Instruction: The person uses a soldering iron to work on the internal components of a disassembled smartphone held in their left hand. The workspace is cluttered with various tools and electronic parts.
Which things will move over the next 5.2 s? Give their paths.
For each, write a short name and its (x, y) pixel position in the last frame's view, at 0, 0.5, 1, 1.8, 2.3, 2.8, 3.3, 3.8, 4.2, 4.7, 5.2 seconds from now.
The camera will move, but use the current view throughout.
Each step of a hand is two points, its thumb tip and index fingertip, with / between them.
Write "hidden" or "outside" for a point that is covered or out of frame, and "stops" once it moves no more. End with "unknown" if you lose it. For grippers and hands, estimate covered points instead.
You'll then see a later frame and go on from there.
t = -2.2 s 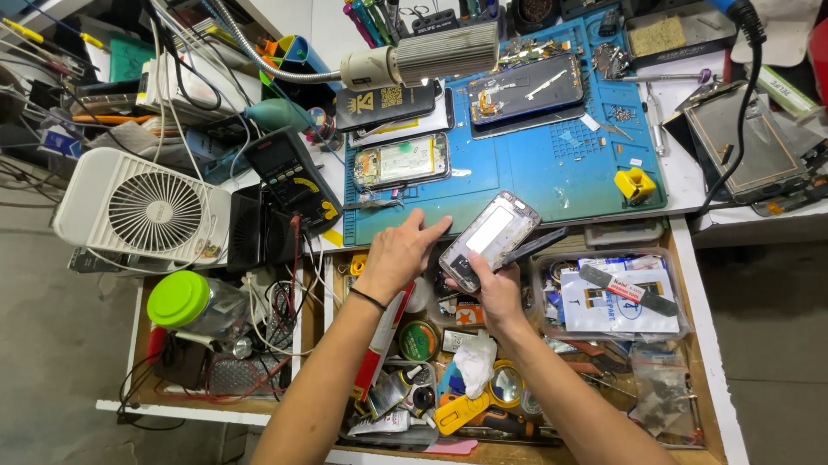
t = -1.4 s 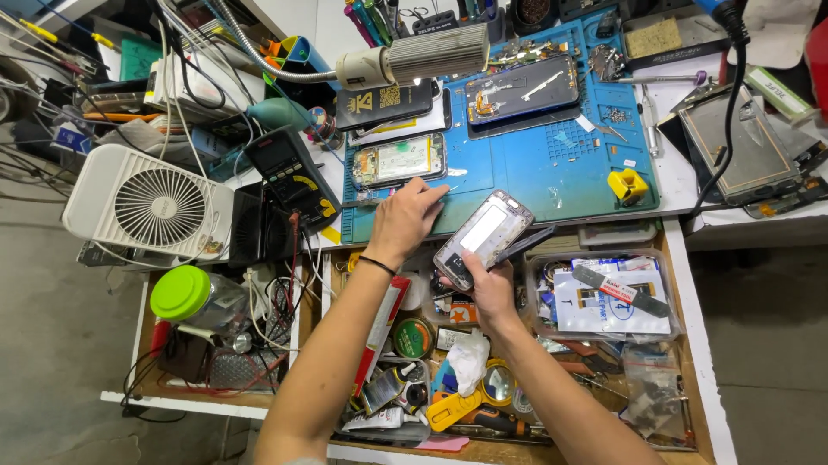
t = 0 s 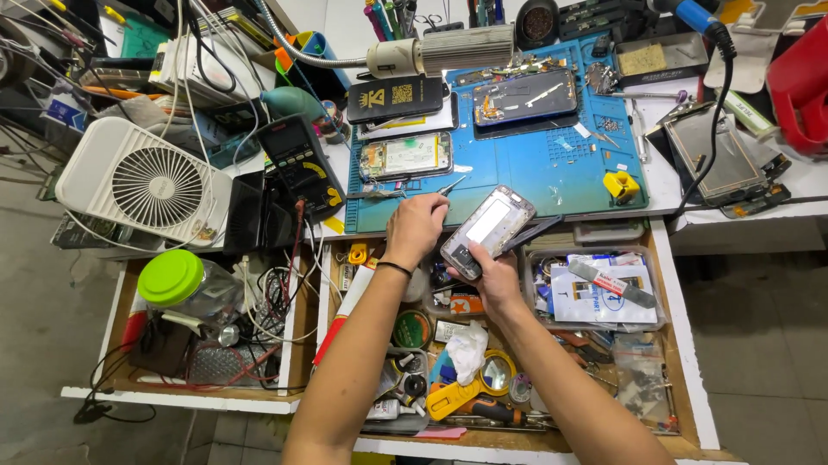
disassembled silver smartphone frame: (488, 232) (489, 233) (489, 230) (491, 233) (492, 232) (498, 231) (499, 230) (502, 237) stops
flat black-handled prying tool: (533, 232) (533, 235) (532, 230) (533, 238) (536, 233) (547, 225) (547, 233) (556, 249) (563, 255) (564, 249) (569, 240)
black precision screwdriver: (437, 195) (445, 192) (438, 198) (438, 198) (435, 198) (433, 221) (432, 229) (442, 254) (440, 266) stops
left hand: (445, 206)/(450, 205) (454, 207)/(449, 213) (327, 162)/(319, 188) (430, 156)/(430, 145) (439, 204)/(433, 196) (433, 227)/(436, 222) (430, 229)/(435, 229) (443, 256)/(445, 253) (446, 267)/(440, 257) stops
right hand: (469, 246)/(473, 242) (468, 250)/(476, 246) (469, 250)/(475, 246) (472, 249)/(476, 247) (470, 253)/(477, 248) (483, 239)/(485, 251) (477, 238)/(484, 246) (486, 246)/(493, 241) (489, 256)/(480, 272) (489, 248)/(498, 237) (489, 247)/(497, 236)

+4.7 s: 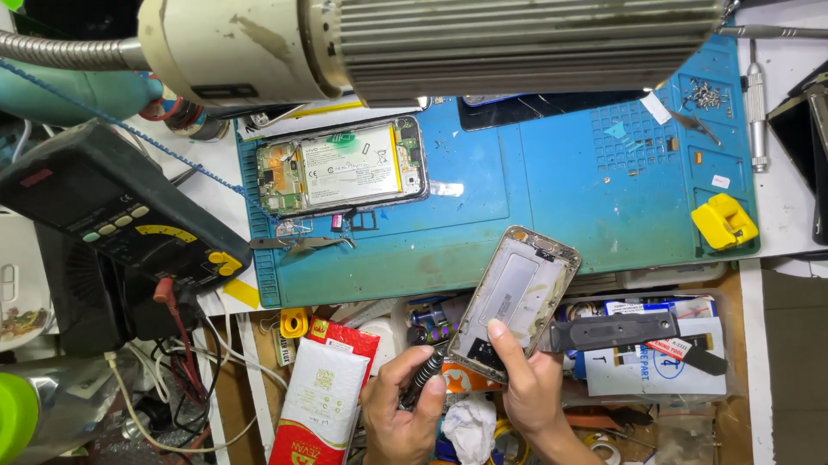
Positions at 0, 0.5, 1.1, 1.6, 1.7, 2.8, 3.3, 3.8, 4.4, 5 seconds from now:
disassembled silver smartphone frame: (515, 302) (516, 309) (516, 308) (513, 304) (511, 303) (530, 320) (531, 318) (540, 331) (514, 304) (524, 318)
flat black-handled prying tool: (615, 331) (626, 323) (624, 323) (613, 324) (609, 324) (596, 324) (595, 321) (608, 330) (578, 305) (588, 320)
black precision screwdriver: (427, 372) (428, 375) (425, 374) (417, 368) (412, 366) (469, 313) hidden hidden hidden hidden
left hand: (436, 382)/(426, 351) (436, 385)/(427, 354) (435, 384)/(424, 353) (427, 378)/(417, 344) (422, 378)/(414, 341) (460, 325)/(467, 320) (452, 313)/(458, 307) (482, 278)/(504, 277) (469, 277)/(459, 297) (484, 267)/(489, 285)
right hand: (494, 326)/(501, 285) (497, 332)/(502, 289) (498, 332)/(509, 285) (494, 327)/(483, 352) (494, 325)/(483, 350) (511, 341)/(499, 330) (513, 338)/(495, 327) (522, 353)/(520, 317) (480, 329)/(500, 311) (500, 328)/(499, 314)

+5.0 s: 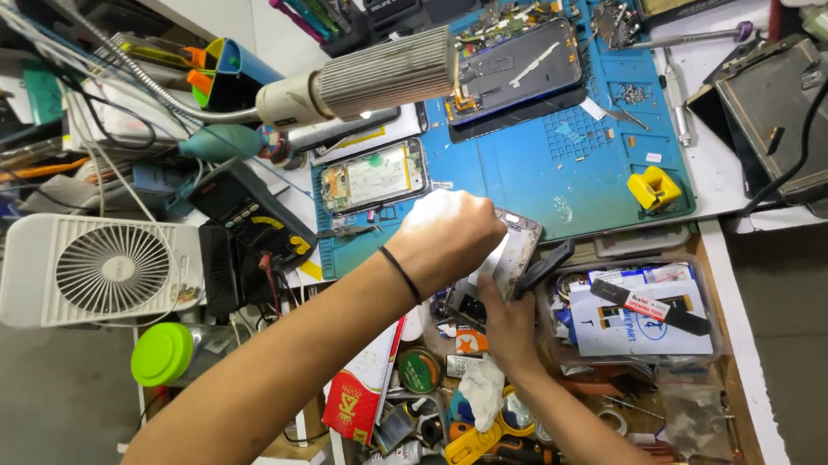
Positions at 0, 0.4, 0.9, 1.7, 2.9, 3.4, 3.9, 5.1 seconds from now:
disassembled silver smartphone frame: (495, 267) (497, 265) (497, 265) (498, 259) (500, 271) (476, 280) stops
flat black-handled prying tool: (545, 266) (543, 268) (548, 256) (547, 260) (548, 255) (519, 267) (521, 273) (525, 276)
left hand: (461, 230)/(466, 242) (449, 237)/(453, 245) (493, 215)/(465, 244) (476, 222)/(497, 238) (452, 244)/(478, 233) (429, 262)/(456, 257) (431, 260)/(449, 266) (429, 254)/(442, 259)
right hand: (467, 267)/(484, 272) (477, 283)/(477, 282) (467, 270)/(478, 284) (478, 260)/(492, 243) (462, 273)/(472, 262) (452, 290)/(462, 275) (451, 282)/(465, 269) (453, 281)/(468, 291)

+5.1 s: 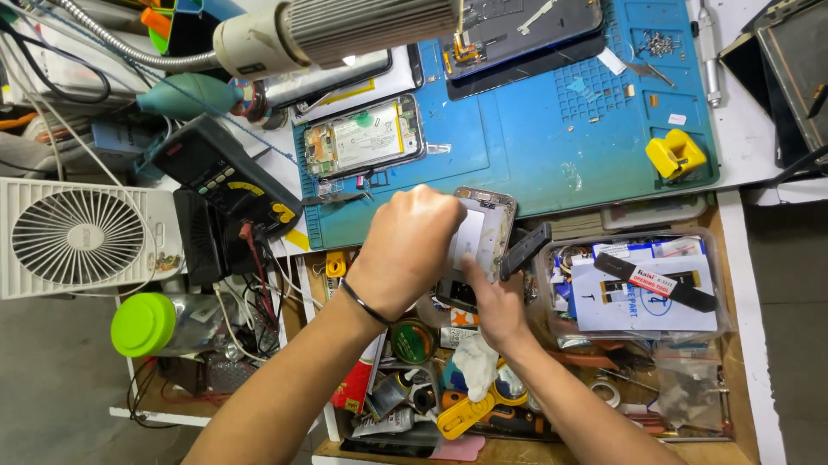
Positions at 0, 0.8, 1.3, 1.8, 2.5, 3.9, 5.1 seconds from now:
left hand: (424, 225)/(438, 231) (424, 229)/(437, 229) (426, 220)/(440, 214) (431, 227)/(447, 221) (435, 236)/(456, 238) (456, 257)/(450, 265) (429, 256)/(420, 235)
right hand: (449, 254)/(463, 263) (451, 255)/(460, 259) (448, 233)/(459, 264) (451, 256)/(466, 267) (455, 257)/(463, 264) (460, 267)/(459, 259) (461, 260)/(461, 244)

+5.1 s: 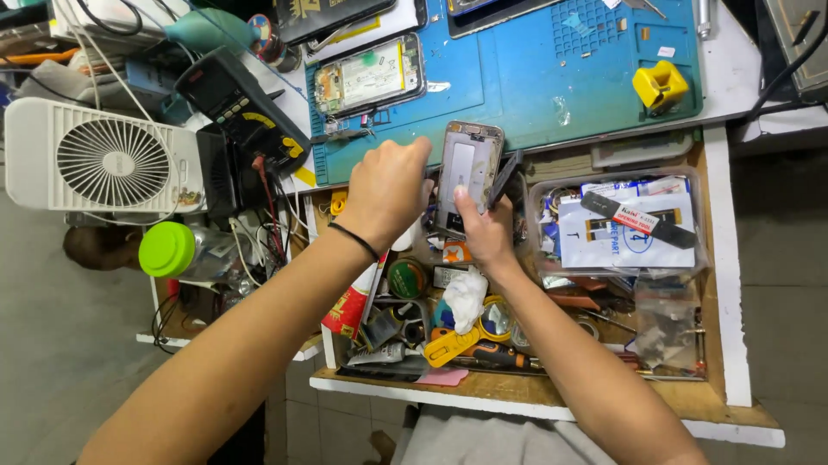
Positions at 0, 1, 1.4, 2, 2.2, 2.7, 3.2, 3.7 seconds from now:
disassembled silver smartphone frame: (466, 180) (477, 174) (470, 175) (479, 176) stops
flat black-handled prying tool: (503, 180) (520, 186) (512, 180) (525, 189) (524, 189) (528, 190) (529, 188) (533, 194)
left hand: (422, 189)/(414, 166) (434, 167)/(443, 165) (429, 172)/(421, 163) (439, 164)/(446, 168) (436, 163)/(442, 164) (431, 164)/(437, 165) (426, 173)/(430, 180) (428, 168)/(433, 177)
right hand: (450, 189)/(453, 178) (440, 186)/(465, 184) (442, 189)/(464, 181) (459, 204)/(477, 217) (445, 165)/(470, 216) (459, 195)/(487, 200) (443, 166)/(478, 220) (466, 187)/(472, 204)

